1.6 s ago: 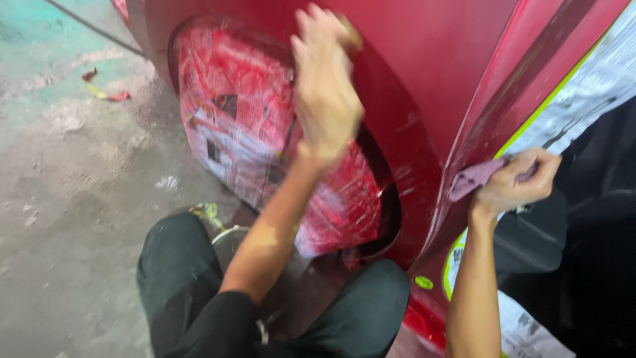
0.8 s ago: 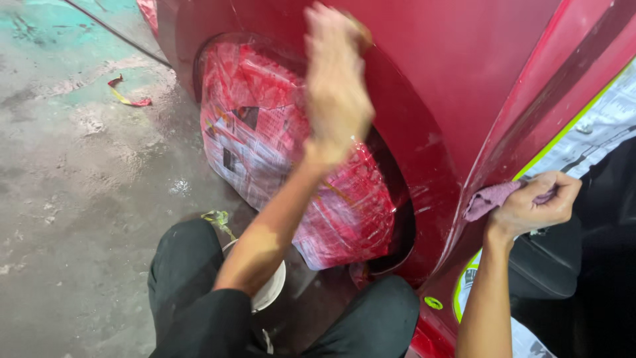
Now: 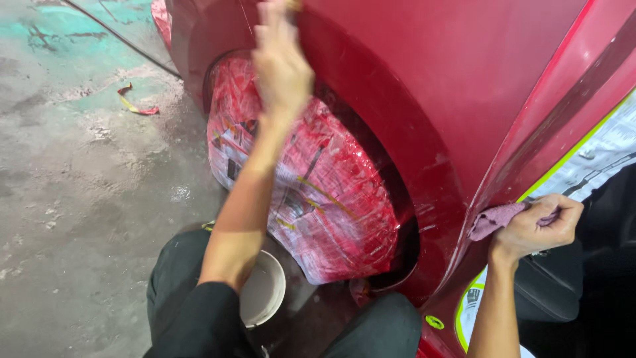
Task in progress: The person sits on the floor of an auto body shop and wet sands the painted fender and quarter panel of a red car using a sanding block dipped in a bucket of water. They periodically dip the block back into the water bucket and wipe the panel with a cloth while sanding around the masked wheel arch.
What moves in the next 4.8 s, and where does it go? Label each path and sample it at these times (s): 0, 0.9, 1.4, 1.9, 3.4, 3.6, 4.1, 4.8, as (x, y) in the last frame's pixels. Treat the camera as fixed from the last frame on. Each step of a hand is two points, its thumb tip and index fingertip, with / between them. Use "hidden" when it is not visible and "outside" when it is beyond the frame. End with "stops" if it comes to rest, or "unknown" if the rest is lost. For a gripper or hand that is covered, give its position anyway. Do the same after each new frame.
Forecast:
grey and yellow sanding block: (292, 6) (289, 29) (281, 25) (255, 9) (282, 25) (297, 38) (266, 15) (295, 19)
purple cloth: (501, 218) (504, 215) (500, 214) (500, 214) hidden (490, 210) stops
left hand: (296, 43)/(287, 14) (281, 38)/(268, 8) (281, 38)/(268, 8) (269, 36)/(253, 11) (290, 40)/(265, 11) (289, 44)/(273, 14) (285, 46)/(275, 17) (302, 41)/(294, 14)

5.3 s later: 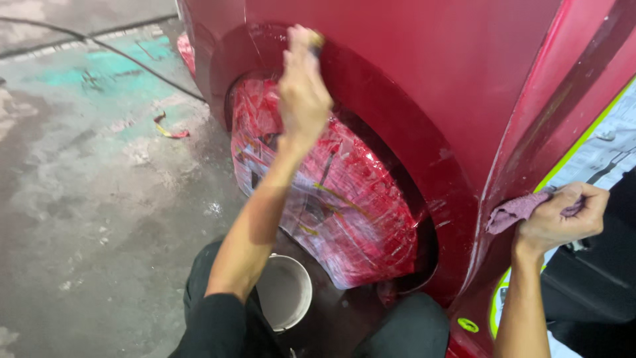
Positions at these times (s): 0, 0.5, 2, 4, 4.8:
grey and yellow sanding block: (314, 44) (285, 30) (265, 41) (329, 66) (405, 137)
left hand: (310, 55)/(298, 26) (296, 49)/(279, 28) (277, 64)/(262, 41) (342, 87)/(322, 59) (387, 128)/(376, 101)

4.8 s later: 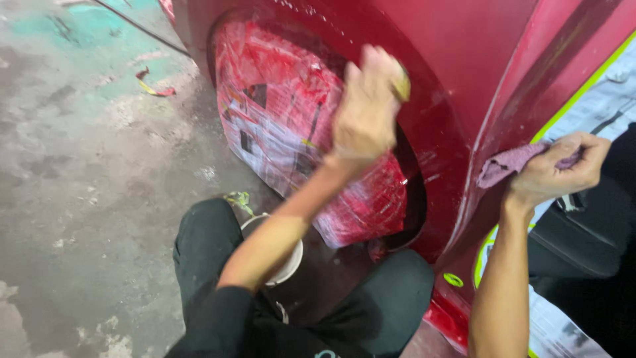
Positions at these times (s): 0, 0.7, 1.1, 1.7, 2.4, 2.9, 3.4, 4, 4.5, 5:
grey and yellow sanding block: (399, 84) (341, 35) (314, 15) outside (303, 219) (265, 310) (284, 257) (268, 255) (432, 132) (416, 111)
purple cloth: (514, 161) (509, 157) (498, 155) (537, 174) (275, 232) hidden hidden hidden hidden hidden
left hand: (380, 74)/(369, 42) (350, 61)/(345, 35) (298, 25)/outside (291, 18)/outside (307, 197)/(308, 221) (275, 298)/(270, 291) (300, 221)/(282, 215) (264, 205)/(255, 201) (281, 217)/(277, 207) (293, 223)/(289, 214)
right hand: (576, 136)/(565, 147) (570, 133)/(560, 145) (557, 123)/(545, 134) (607, 154)/(593, 165) (320, 212)/(336, 217) (264, 309)/(274, 304) (282, 259)/(285, 244) (269, 262)/(267, 252) (421, 137)/(432, 108) (418, 135)/(415, 85)

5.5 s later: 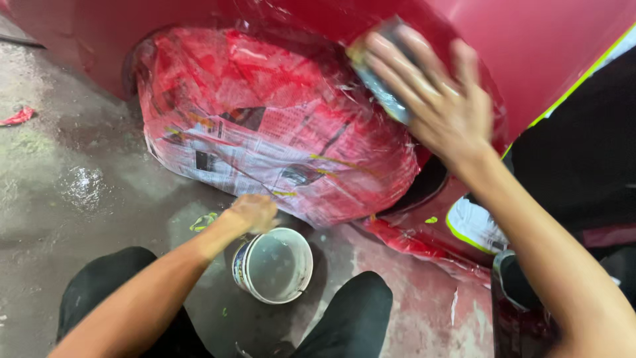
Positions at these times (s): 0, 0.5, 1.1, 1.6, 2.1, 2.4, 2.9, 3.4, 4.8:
grey and yellow sanding block: (383, 72) (433, 108) (407, 97) (433, 100) (388, 61) (430, 91) (404, 60) (444, 116) (410, 75)
left hand: (276, 223)/(264, 214) (269, 224)/(258, 214) (272, 225)/(259, 216) (270, 221)/(259, 211) (261, 217)/(249, 210) (265, 218)/(252, 210) (259, 215)/(248, 205) (266, 220)/(256, 211) (265, 217)/(257, 207)
right hand: (425, 103)/(393, 69) (427, 116)/(406, 81) (423, 112)/(395, 82) (411, 107)/(410, 62) (403, 98)/(423, 56) (399, 108)/(439, 50) (399, 110)/(439, 67) (413, 123)/(453, 83) (413, 114)/(441, 69)

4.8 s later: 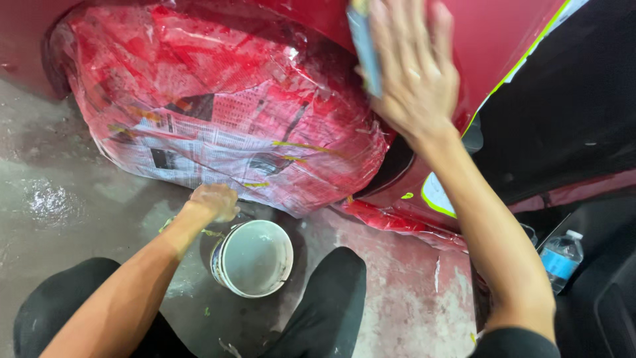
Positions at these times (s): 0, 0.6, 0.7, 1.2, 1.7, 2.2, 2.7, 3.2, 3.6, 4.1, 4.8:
grey and yellow sanding block: (368, 45) (385, 62) (327, 12) outside (293, 0) (305, 26) outside (215, 7) (228, 14) outside outside
left hand: (238, 210)/(228, 201) (241, 206)/(229, 199) (240, 208)/(228, 201) (240, 218)/(231, 211) (241, 219)/(237, 212) (249, 217)/(245, 210) (224, 201)/(225, 193) (218, 197)/(218, 190) (229, 197)/(229, 188) (220, 193)/(220, 186) (214, 193)/(214, 188)
right hand: (375, 87)/(399, 35) (369, 79)/(370, 11) (354, 68)/outside (337, 40)/outside (323, 35)/outside (298, 21)/outside (255, 14)/outside (231, 21)/outside (222, 14)/outside (225, 11)/outside (209, 1)/outside

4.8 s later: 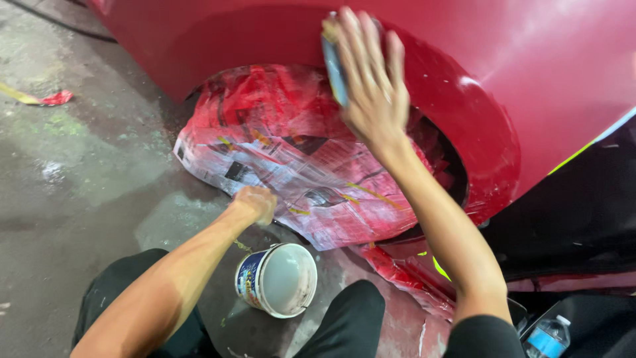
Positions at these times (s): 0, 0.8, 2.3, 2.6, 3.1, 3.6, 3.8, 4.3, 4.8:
grey and yellow sanding block: (339, 60) (429, 132) (385, 96) (373, 84) (346, 67) (368, 90) (453, 164) (464, 160) (449, 144)
left hand: (268, 213)/(266, 209) (274, 220)/(269, 213) (278, 224)/(272, 218) (284, 227)/(283, 222) (288, 234)/(284, 225) (271, 234)/(261, 223) (267, 230)/(252, 225) (266, 233)/(253, 226) (272, 239)/(260, 230)
right hand: (353, 83)/(351, 32) (421, 135)/(436, 99) (402, 110)/(376, 75) (396, 102)/(367, 69) (376, 89)/(364, 52) (391, 117)/(399, 80) (431, 151)/(474, 132) (446, 162)/(495, 156) (438, 154)/(478, 136)

